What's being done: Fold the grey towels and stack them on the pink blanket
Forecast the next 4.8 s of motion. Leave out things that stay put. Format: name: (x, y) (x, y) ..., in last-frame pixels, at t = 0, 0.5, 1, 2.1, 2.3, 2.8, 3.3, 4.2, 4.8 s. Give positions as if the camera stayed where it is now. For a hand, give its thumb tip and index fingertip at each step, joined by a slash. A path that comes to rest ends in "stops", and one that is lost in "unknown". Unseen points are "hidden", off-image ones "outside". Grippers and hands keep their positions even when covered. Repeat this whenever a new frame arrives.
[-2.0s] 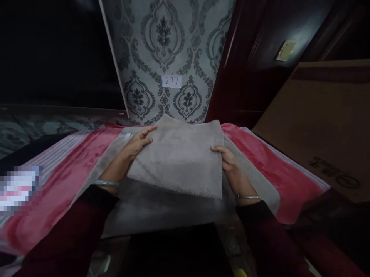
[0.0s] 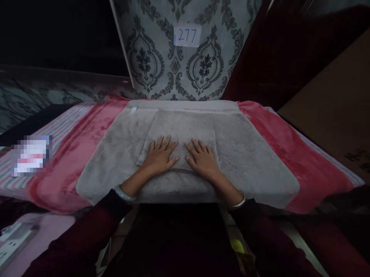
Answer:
right hand: (186, 157)/(185, 144) (192, 156)/(190, 143) (184, 139)/(180, 130) (187, 123)/(190, 118) (187, 125)/(189, 118) (191, 157)/(186, 148) (194, 170)/(191, 157) (214, 165)/(205, 158) (213, 167)/(207, 160)

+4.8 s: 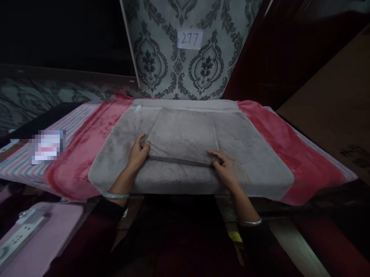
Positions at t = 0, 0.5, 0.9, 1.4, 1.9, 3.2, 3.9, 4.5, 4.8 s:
left hand: (149, 143)/(145, 135) (148, 145)/(144, 135) (162, 143)/(161, 130) (180, 160)/(183, 148) (181, 168)/(188, 158) (175, 126)/(174, 120) (174, 117)/(171, 112) (177, 140)/(178, 129) (163, 145)/(165, 135)
right hand: (212, 159)/(206, 153) (215, 159)/(209, 155) (211, 148)/(204, 142) (191, 151)/(186, 143) (176, 144)/(171, 134) (177, 123)/(178, 117) (177, 123)/(178, 117) (181, 163)/(175, 150) (199, 170)/(193, 158)

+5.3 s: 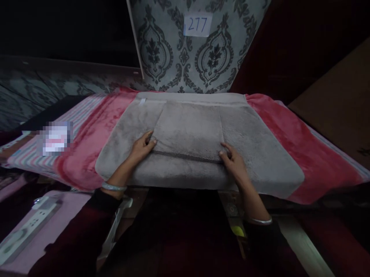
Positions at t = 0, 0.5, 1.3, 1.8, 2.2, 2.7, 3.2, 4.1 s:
left hand: (155, 141)/(152, 131) (155, 140)/(152, 129) (154, 141)/(151, 132) (185, 154)/(189, 140) (183, 158)/(189, 145) (182, 157)/(189, 146) (187, 150)/(192, 140) (186, 153)/(192, 143)
right hand: (219, 152)/(219, 144) (220, 152)/(214, 149) (218, 154)/(214, 151) (196, 155)/(195, 142) (202, 160)/(200, 150) (197, 146)/(199, 134) (193, 126)/(191, 117) (203, 117)/(205, 111)

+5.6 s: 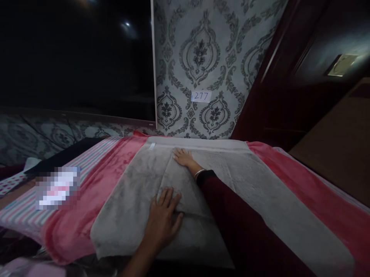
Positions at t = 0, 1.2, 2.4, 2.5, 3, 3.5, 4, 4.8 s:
left hand: (177, 213)/(181, 196) (176, 210)/(175, 205) (186, 174)/(187, 164) (188, 176)/(191, 168) (199, 171)/(201, 163) (182, 170)/(181, 161) (194, 208)/(196, 191) (172, 188)/(167, 176)
right hand: (172, 157)/(172, 152) (172, 180)/(169, 169) (190, 195)/(189, 180) (190, 195)/(189, 180) (205, 187)/(206, 173) (208, 189)/(208, 175) (221, 209)/(216, 192) (235, 204)/(234, 188)

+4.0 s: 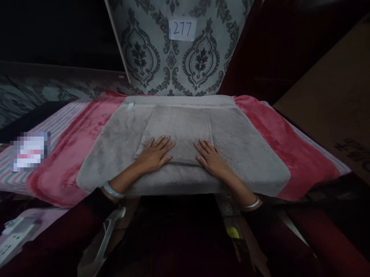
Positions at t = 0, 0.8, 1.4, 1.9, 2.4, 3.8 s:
left hand: (171, 158)/(174, 145) (149, 144)/(145, 134) (146, 144)/(146, 135) (145, 144)/(144, 136) (166, 163)/(174, 152) (175, 145)/(178, 146)
right hand: (196, 157)/(193, 145) (207, 151)/(210, 140) (210, 152)/(209, 143) (211, 154)/(208, 147) (191, 165)/(186, 153) (214, 152)/(210, 143)

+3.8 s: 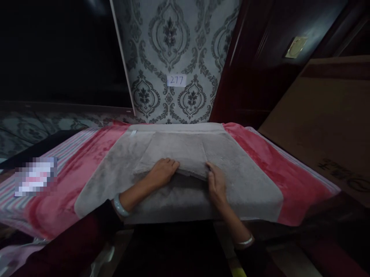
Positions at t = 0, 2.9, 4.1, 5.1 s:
small folded grey towel: (176, 154) (167, 171) stops
left hand: (172, 168)/(175, 169) (137, 147)/(137, 147) (142, 155)/(143, 149) (153, 161)/(154, 151)

